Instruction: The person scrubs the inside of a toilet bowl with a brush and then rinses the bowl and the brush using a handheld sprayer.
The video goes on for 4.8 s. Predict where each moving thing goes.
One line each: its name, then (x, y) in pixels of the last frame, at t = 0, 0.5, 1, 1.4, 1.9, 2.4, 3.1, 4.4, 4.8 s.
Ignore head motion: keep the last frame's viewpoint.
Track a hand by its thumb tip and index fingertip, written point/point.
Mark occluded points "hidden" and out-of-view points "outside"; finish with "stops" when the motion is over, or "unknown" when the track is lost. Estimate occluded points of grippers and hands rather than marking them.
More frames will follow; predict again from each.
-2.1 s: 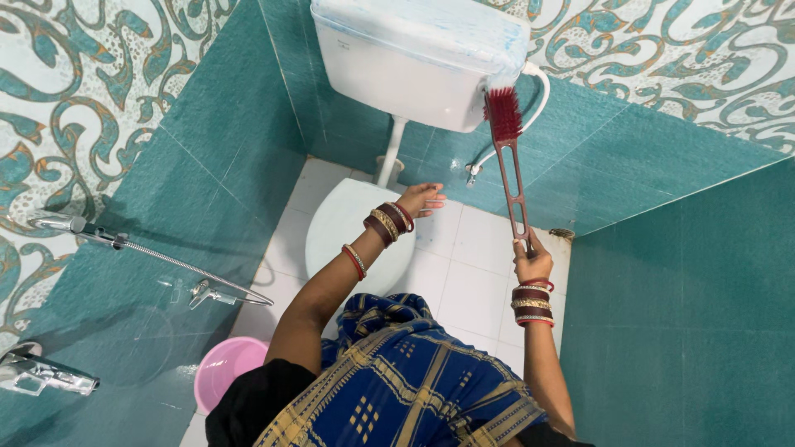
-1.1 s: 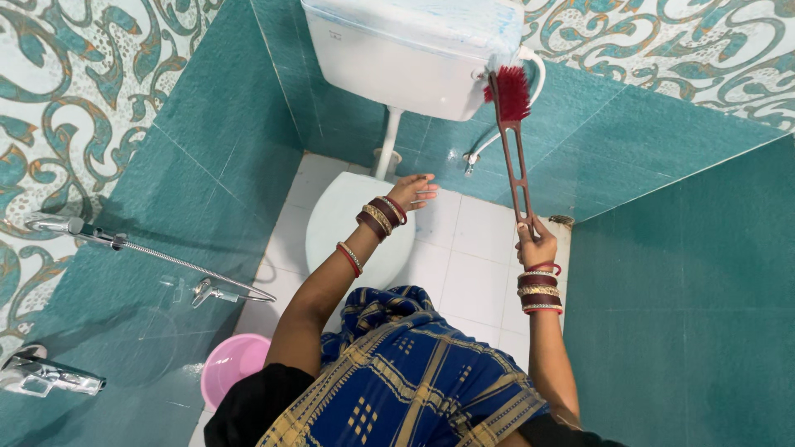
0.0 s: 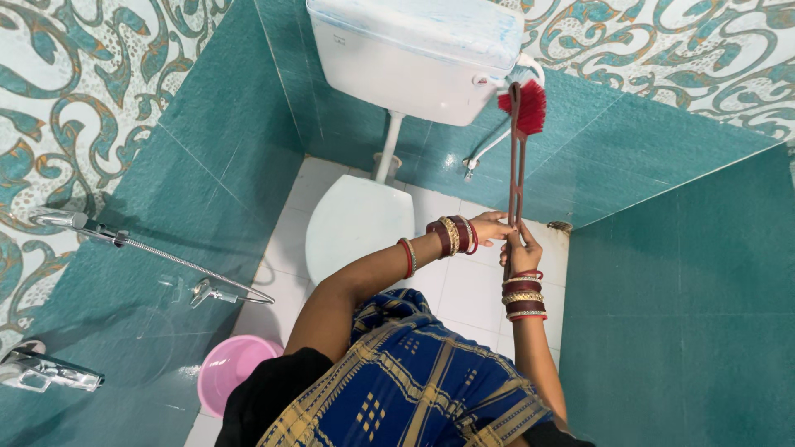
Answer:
red toilet brush: (519, 155) (519, 129) (418, 98) (467, 101) (393, 58) (395, 46) (426, 119) (514, 105) (466, 72)
left hand: (514, 229)/(507, 214) (522, 218)/(521, 208) (442, 173)/(439, 167) (452, 178)/(441, 166) (417, 133)/(402, 130) (406, 123)/(393, 113) (466, 185)/(460, 177) (511, 181)/(509, 176) (473, 141)/(463, 138)
right hand: (511, 228)/(515, 219) (513, 224)/(519, 204) (434, 186)/(438, 167) (440, 186)/(453, 168) (412, 150)/(414, 133) (390, 130)/(398, 113) (454, 206)/(466, 179) (500, 198)/(514, 172) (461, 164)/(469, 138)

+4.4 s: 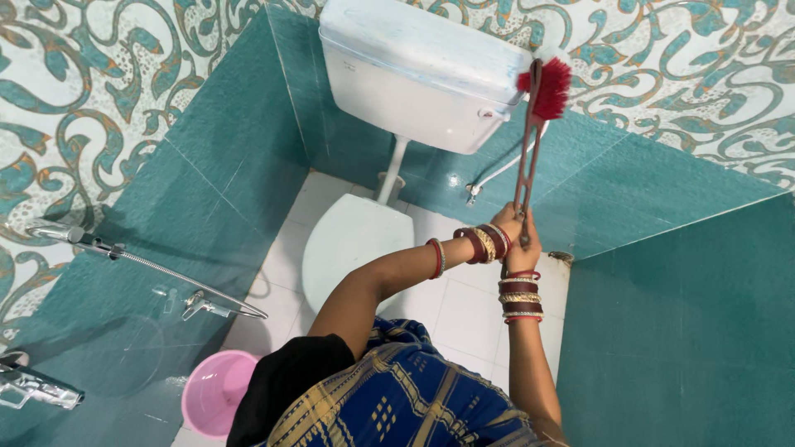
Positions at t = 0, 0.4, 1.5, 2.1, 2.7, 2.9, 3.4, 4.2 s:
red toilet brush: (532, 143) (487, 108) (527, 140) (499, 121) (430, 101) (491, 113) (382, 82) (384, 84)
left hand: (524, 217)/(522, 211) (489, 175)/(479, 170) (497, 205)/(488, 196) (467, 195)/(458, 185) (437, 176)/(427, 167) (468, 188)/(460, 180) (401, 153)/(398, 147) (347, 229)/(351, 210)
right hand: (513, 233)/(528, 209) (476, 197)/(485, 171) (482, 212)/(497, 200) (455, 202)/(467, 185) (429, 193)/(438, 168) (454, 197)/(469, 181) (391, 149)/(399, 130) (386, 154)/(398, 142)

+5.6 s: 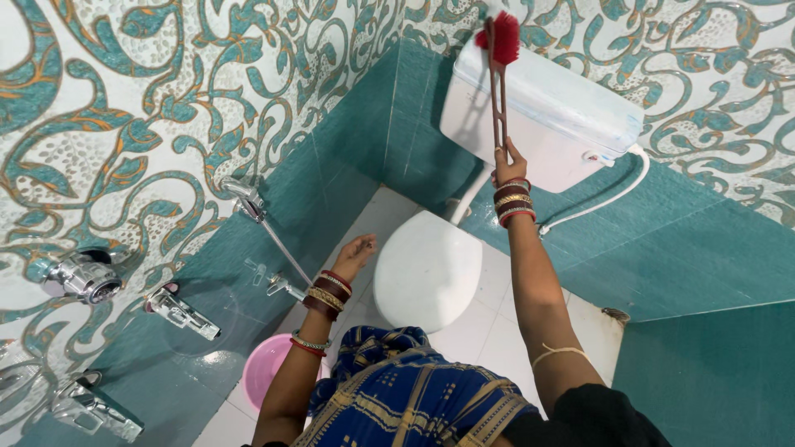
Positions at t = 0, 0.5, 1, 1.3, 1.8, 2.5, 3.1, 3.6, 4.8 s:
red toilet brush: (498, 84) (560, 170) (530, 250) (501, 278) (472, 334) (442, 332) (430, 311) (496, 301) (470, 382)
left hand: (371, 246)/(374, 235) (386, 244)/(388, 235) (413, 258)/(414, 247) (401, 286)/(401, 273) (393, 337)/(389, 326) (390, 359)/(385, 348) (379, 367)/(378, 354) (363, 380)/(363, 366) (372, 376)/(374, 363)
right hand: (498, 149)/(507, 138) (576, 248)/(587, 226) (539, 312)/(545, 299) (513, 319)/(518, 311) (510, 374)/(507, 358) (480, 368)/(478, 350) (459, 347)/(460, 330) (494, 341)/(499, 335) (485, 440)/(492, 426)

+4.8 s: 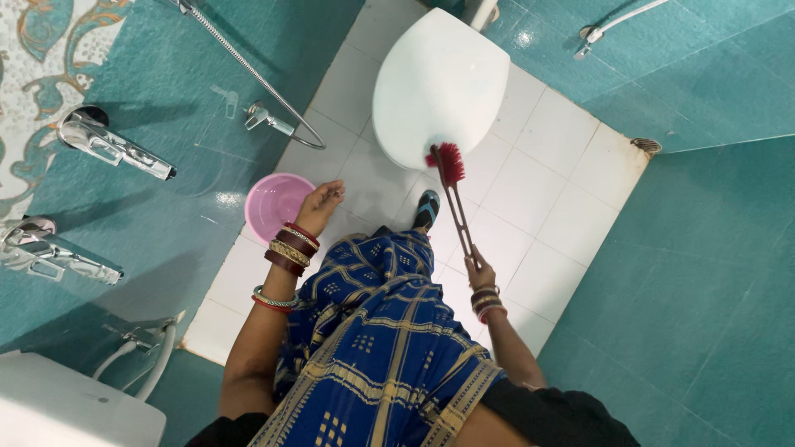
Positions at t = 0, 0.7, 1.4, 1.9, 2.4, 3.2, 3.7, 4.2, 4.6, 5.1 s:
red toilet brush: (455, 200) (452, 178) (421, 154) (427, 92) (436, 52) (482, 131) (427, 176) (509, 108) (418, 183) (456, 123)
left hand: (339, 197)/(342, 184) (339, 196)/(340, 182) (344, 192)/(345, 181) (348, 192)/(349, 181) (348, 198)/(350, 187) (331, 199)/(332, 186) (329, 200)/(330, 185) (335, 201)/(337, 187) (333, 194)/(335, 181) (321, 167)/(333, 164)
right hand: (464, 253)/(474, 240) (465, 229)/(474, 216) (447, 203)/(452, 182) (445, 153)/(452, 139) (450, 111)/(458, 99) (475, 181)/(487, 169) (445, 226)/(451, 206) (495, 154)/(506, 150) (435, 235)/(443, 215) (451, 173)/(460, 163)

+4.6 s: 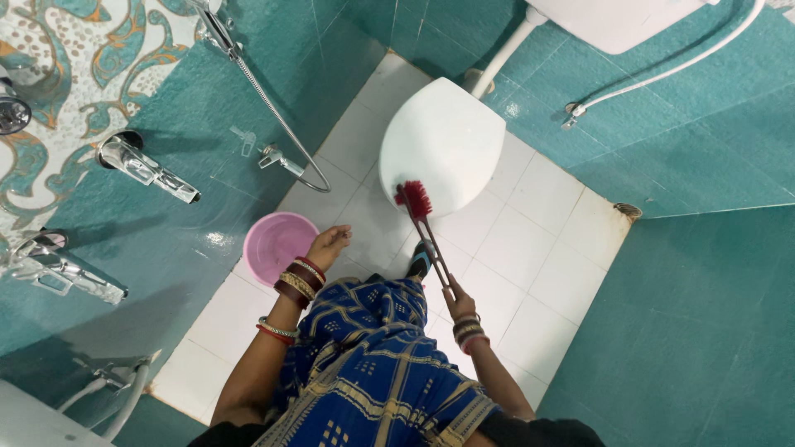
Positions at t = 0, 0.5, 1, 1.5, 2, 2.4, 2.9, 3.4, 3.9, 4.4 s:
red toilet brush: (426, 233) (463, 181) (432, 178) (465, 140) (469, 118) (475, 144) (570, 98) outside outside outside
chrome handheld sprayer with hose: (214, 25) (214, 25) (159, 13) outside outside outside (505, 29) outside outside outside
left hand: (347, 238)/(349, 226) (339, 212)/(349, 210) (228, 9)/outside (172, 28)/(141, 16) (175, 29)/(143, 15) (296, 38)/outside (495, 58)/(506, 26) (558, 22)/outside outside outside
right hand: (440, 283)/(448, 264) (457, 226)/(465, 217) (443, 240)/(447, 228) (477, 200)/(485, 187) (464, 192)/(475, 185) (443, 216)/(449, 216) (507, 194)/(514, 192) (588, 67)/(609, 49) (610, 41)/(622, 30) outside

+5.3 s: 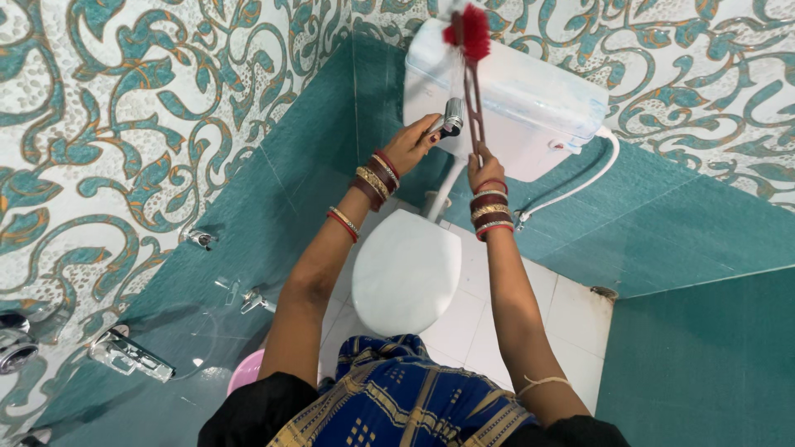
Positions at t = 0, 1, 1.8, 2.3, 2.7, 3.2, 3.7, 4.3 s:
red toilet brush: (472, 82) (482, 116) (485, 146) (485, 133) (589, 157) (615, 142) (588, 128) (580, 152)
chrome handheld sprayer with hose: (447, 120) (446, 128) (436, 143) (465, 150) (537, 177) (548, 167) (548, 169) (559, 187)
left hand: (436, 138)/(441, 117) (432, 141)/(436, 122) (427, 156)/(429, 137) (449, 163)/(456, 143) (520, 188)/(530, 167) (533, 180)/(541, 158) (534, 179)/(541, 156) (543, 195)/(554, 174)
right hand: (473, 158)/(479, 147) (488, 200)/(495, 185) (506, 226)/(509, 208) (511, 207)/(514, 190) (573, 237)/(584, 226) (585, 209)/(598, 201) (572, 201)/(582, 195) (562, 226)/(572, 216)

